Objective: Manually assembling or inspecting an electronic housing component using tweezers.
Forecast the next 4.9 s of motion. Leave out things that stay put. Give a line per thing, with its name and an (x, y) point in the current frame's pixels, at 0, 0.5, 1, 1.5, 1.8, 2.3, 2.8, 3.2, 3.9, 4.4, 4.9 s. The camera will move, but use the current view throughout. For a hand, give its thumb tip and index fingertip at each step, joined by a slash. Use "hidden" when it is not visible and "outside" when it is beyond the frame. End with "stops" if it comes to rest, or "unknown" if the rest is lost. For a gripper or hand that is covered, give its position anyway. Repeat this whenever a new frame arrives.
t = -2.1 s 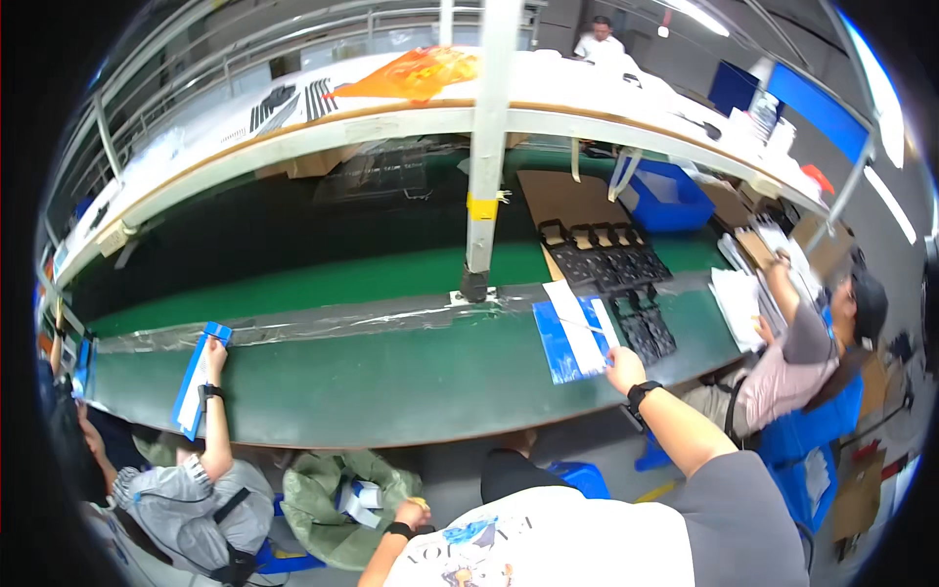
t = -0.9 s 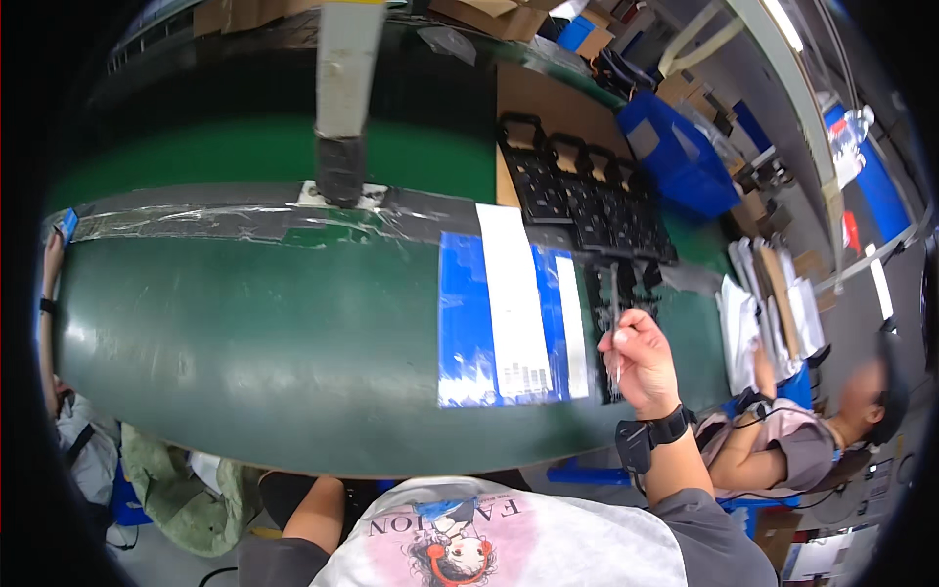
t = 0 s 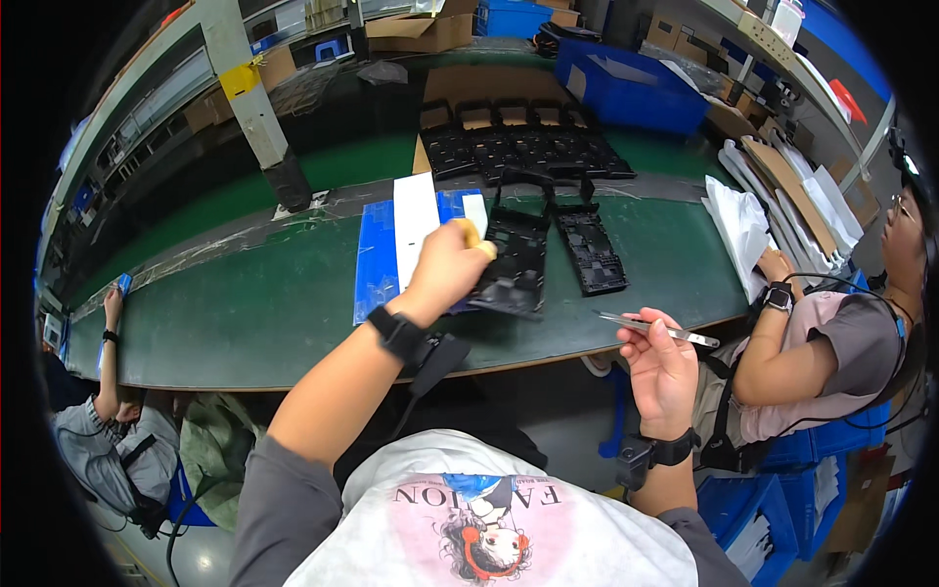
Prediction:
metal tweezers: (657, 329) (522, 252) (440, 224) (425, 232) (429, 233) (433, 234) (431, 233) (430, 235) (476, 262) (477, 263) (471, 218)
black plastic housing: (514, 247) (423, 235) (387, 205) (376, 210) (380, 212) (380, 211) (381, 211) (382, 212) (321, 213) (341, 218) (350, 219)
left hand: (487, 249)/(475, 252) (400, 246)/(413, 234) (361, 219)/(377, 208) (354, 225)/(367, 214) stops
right hand: (660, 320)/(646, 307) (515, 250)/(512, 237) (424, 230)/(435, 214) (418, 233)/(429, 218) (421, 234)/(430, 220) (422, 238)/(432, 223) (422, 235)/(432, 222) (420, 238)/(429, 225) (461, 266)/(467, 258) (466, 266)/(471, 257) (461, 217)/(469, 207)

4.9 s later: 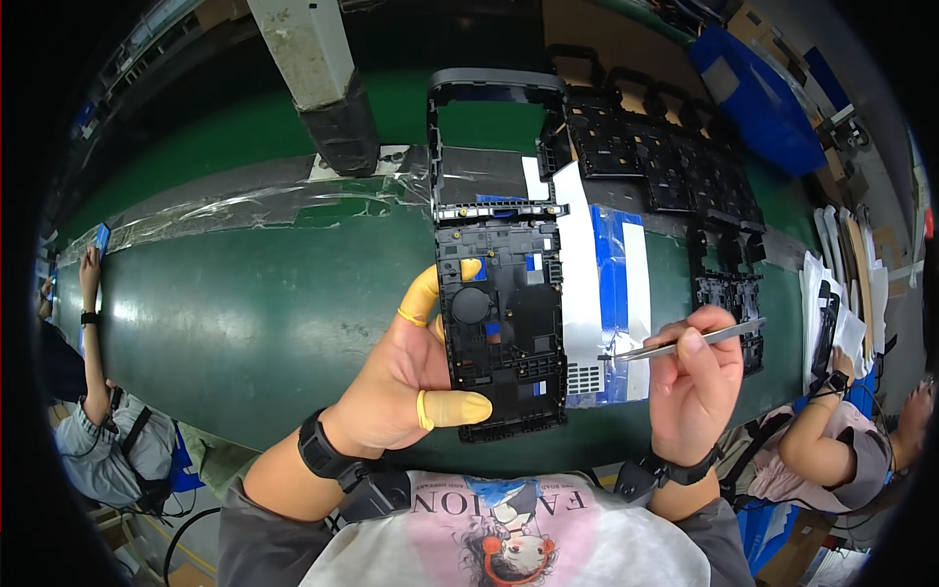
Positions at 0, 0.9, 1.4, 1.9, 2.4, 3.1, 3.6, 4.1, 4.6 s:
metal tweezers: (690, 342) (604, 331) (604, 335) (721, 376) (676, 345) (648, 347) (632, 363) (601, 358) (611, 355)
black plastic housing: (500, 276) (519, 287) (512, 297) (481, 70) (244, 100) stops
black plastic housing: (596, 126) (596, 126) (596, 126) (596, 126) (556, 101) (526, 279) (520, 307) (516, 301) (512, 296)
left hand: (493, 414)/(475, 258) (508, 424)/(491, 272) (494, 359)/(487, 290) (475, 52)/(443, 37) (505, 72)/(493, 66) (420, 247)/(437, 224) (478, 292)/(494, 263) unknown
right hand: (679, 333)/(686, 316) (588, 334)/(601, 306) (579, 338)/(594, 313) (718, 378)/(719, 356) (658, 345)/(658, 333) (618, 349)/(622, 336) (616, 367)/(624, 346) (578, 364)/(586, 340) (585, 359)/(593, 337)

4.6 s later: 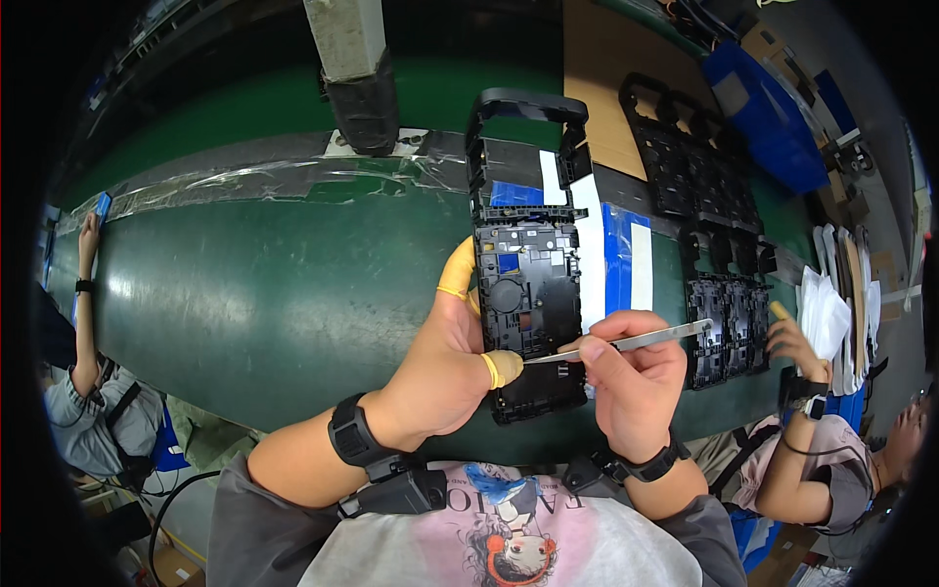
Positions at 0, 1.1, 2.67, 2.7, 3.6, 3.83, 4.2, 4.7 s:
metal tweezers: (619, 343) (672, 351) (691, 349) (693, 352) (627, 376) (626, 381) (631, 378) (630, 368)
black plastic housing: (531, 276) (519, 263) (538, 287) (544, 290) (560, 284) (555, 280) (556, 282) (556, 289)
left hand: (523, 369)/(505, 231) (477, 260)/(493, 219) (520, 328)/(524, 248) (525, 329)/(526, 250) (541, 339)/(524, 229) (542, 343)/(529, 231) (544, 339)/(530, 234) (544, 335)/(533, 238)
right hand: (593, 346)/(602, 325) (657, 348)/(663, 327) (686, 342)/(691, 326) (690, 345)/(695, 330) (599, 383)/(604, 360) (594, 385)/(602, 364) (603, 379)/(613, 359) (610, 370)/(618, 352)

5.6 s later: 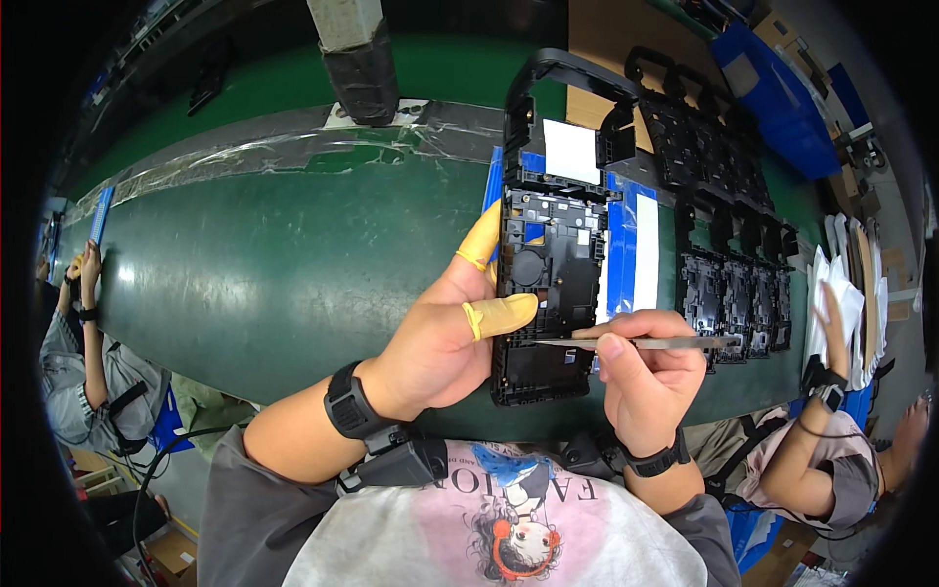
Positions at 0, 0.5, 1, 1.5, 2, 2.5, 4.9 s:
metal tweezers: (634, 343) (628, 337) (628, 336) (689, 330) (754, 390) (772, 402) (613, 321)
black plastic housing: (553, 249) (544, 251) (544, 247) (568, 245) (268, 71) stops
black plastic housing: (700, 282) (700, 282) (700, 282) (700, 282) (700, 282) (655, 258) (533, 241)
left hand: (546, 306)/(537, 196) (539, 299)/(533, 199) (540, 302)/(531, 200) (537, 339)/(536, 191) (676, 213)/(648, 196) (666, 210)/(660, 200) (505, 239)/(516, 200)
right hand: (610, 344)/(621, 325) (616, 337)/(625, 319) (609, 335)/(617, 317) (684, 327)/(687, 311) (757, 384)/(758, 367) (770, 395)/(775, 378) (588, 321)/(598, 301)

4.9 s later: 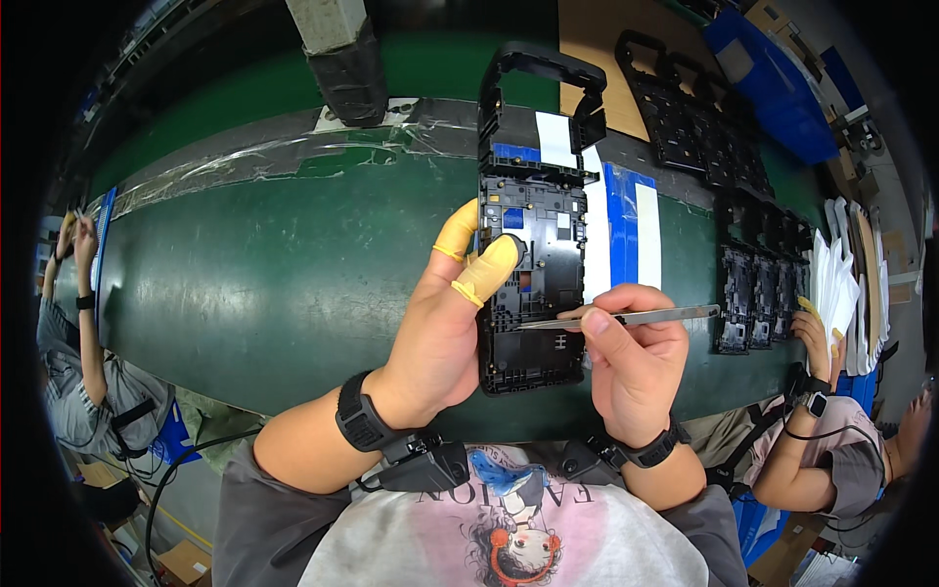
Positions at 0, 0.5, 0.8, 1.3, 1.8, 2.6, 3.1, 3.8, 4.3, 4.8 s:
metal tweezers: (619, 318) (670, 320) (636, 327) (633, 325) (638, 314) (635, 311) (653, 313) (737, 372) (676, 324) (663, 320)
black plastic housing: (534, 238) (509, 202) (434, 171) (452, 197) (555, 264) (555, 265) (548, 260) (457, 48) stops
black plastic housing: (660, 112) (660, 112) (660, 112) (660, 112) (660, 112) (660, 112) (660, 112) (661, 117) (602, 103) (513, 214)
left hand: (504, 238)/(515, 197) (513, 307)/(468, 161) (377, 186)/(419, 128) (401, 181)/(434, 144) (520, 256)/(541, 220) (523, 262)/(543, 220) (535, 314)/(536, 218) (650, 110)/(621, 100) (538, 71)/(553, 57) (373, 209)/(397, 128)
right hand: (594, 319)/(603, 298) (648, 319)/(660, 298) (607, 323)/(616, 309) (608, 322)/(619, 306) (619, 315)/(630, 288) (611, 312)/(621, 287) (644, 311)/(653, 291) (734, 364)/(738, 355) (649, 318)/(658, 303) (629, 316)/(636, 301)

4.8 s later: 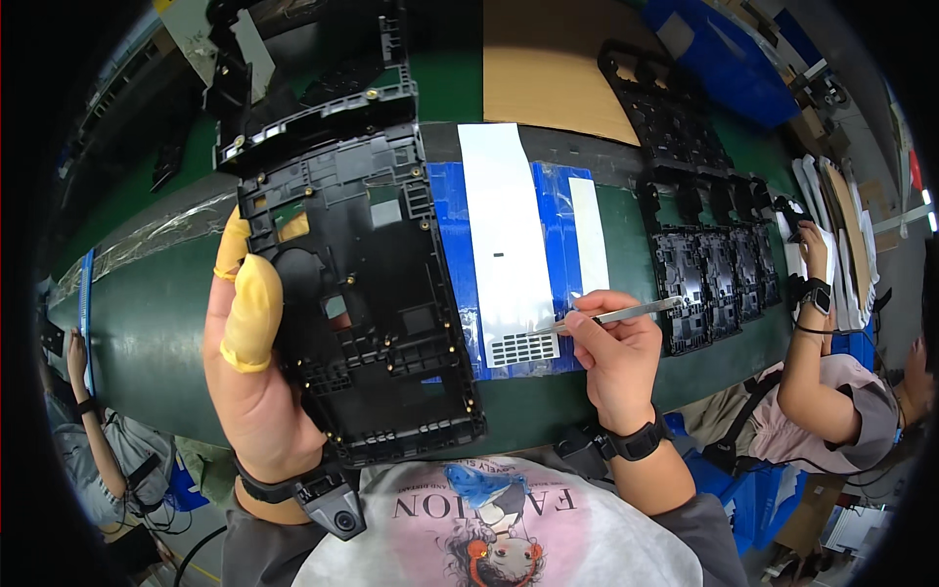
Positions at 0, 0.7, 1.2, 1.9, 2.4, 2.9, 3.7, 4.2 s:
metal tweezers: (613, 317) (563, 336) (564, 334) (611, 320) (592, 320) (565, 316) (566, 312) (600, 303)
black plastic housing: (359, 257) (446, 269) (443, 273) (350, 249) (362, 248) (444, 284) stops
left hand: (256, 273)/(281, 188) (428, 270)/(434, 220) (436, 272)/(438, 218) (376, 322)/(319, 188) (328, 230)/(346, 188) (414, 278)/(444, 230) (423, 286)/(448, 230) (436, 291)/(446, 228)
right hand: (576, 318)/(582, 301) (537, 350)/(547, 315) (537, 343)/(546, 310) (596, 321)/(602, 299) (565, 322)/(573, 303) (540, 321)/(552, 286) (545, 317)/(553, 280) (594, 302)/(603, 270)

